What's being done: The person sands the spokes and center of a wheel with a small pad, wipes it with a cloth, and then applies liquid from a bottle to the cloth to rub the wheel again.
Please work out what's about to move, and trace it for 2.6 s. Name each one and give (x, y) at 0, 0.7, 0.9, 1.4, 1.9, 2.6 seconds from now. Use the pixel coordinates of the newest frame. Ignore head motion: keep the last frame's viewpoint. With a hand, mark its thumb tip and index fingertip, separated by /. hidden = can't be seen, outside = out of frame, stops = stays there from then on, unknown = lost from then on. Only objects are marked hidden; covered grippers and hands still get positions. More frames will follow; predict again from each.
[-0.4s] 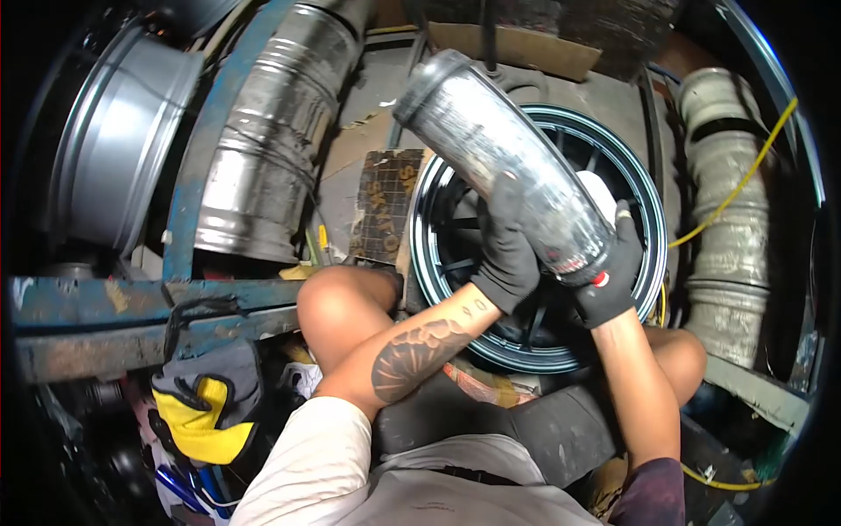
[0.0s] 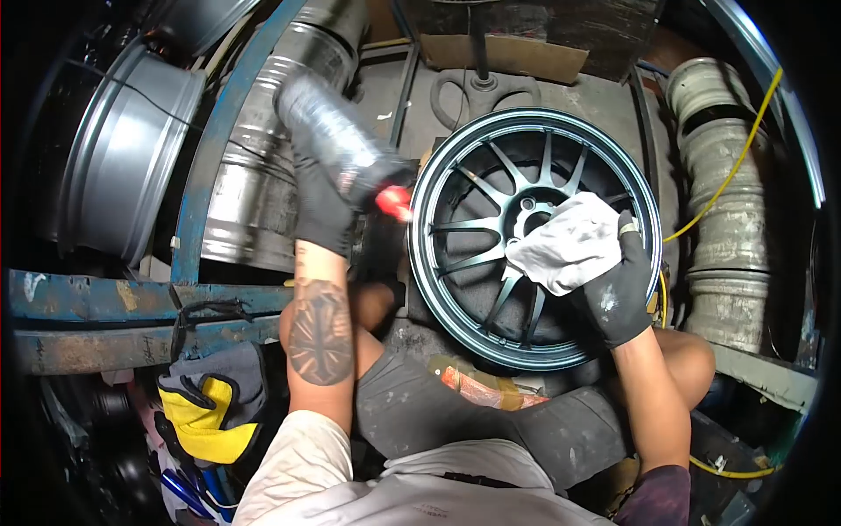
clear bottle with red nozzle: (342, 142) (374, 211) (382, 225) (390, 216) stops
white cloth: (569, 245) (572, 254) (570, 253) (587, 245) (588, 235) (579, 235)
left hand: (302, 130)/(346, 118) (390, 225)/(355, 204) (397, 233)/(369, 222) (521, 207)/(530, 159) (574, 267)/(577, 205) (568, 257)/(569, 202)
right hand: (624, 214)/(585, 202) (606, 222)/(575, 226) (600, 221)/(568, 225) (634, 211)/(581, 204) (624, 221)/(584, 202) (613, 221)/(573, 205)

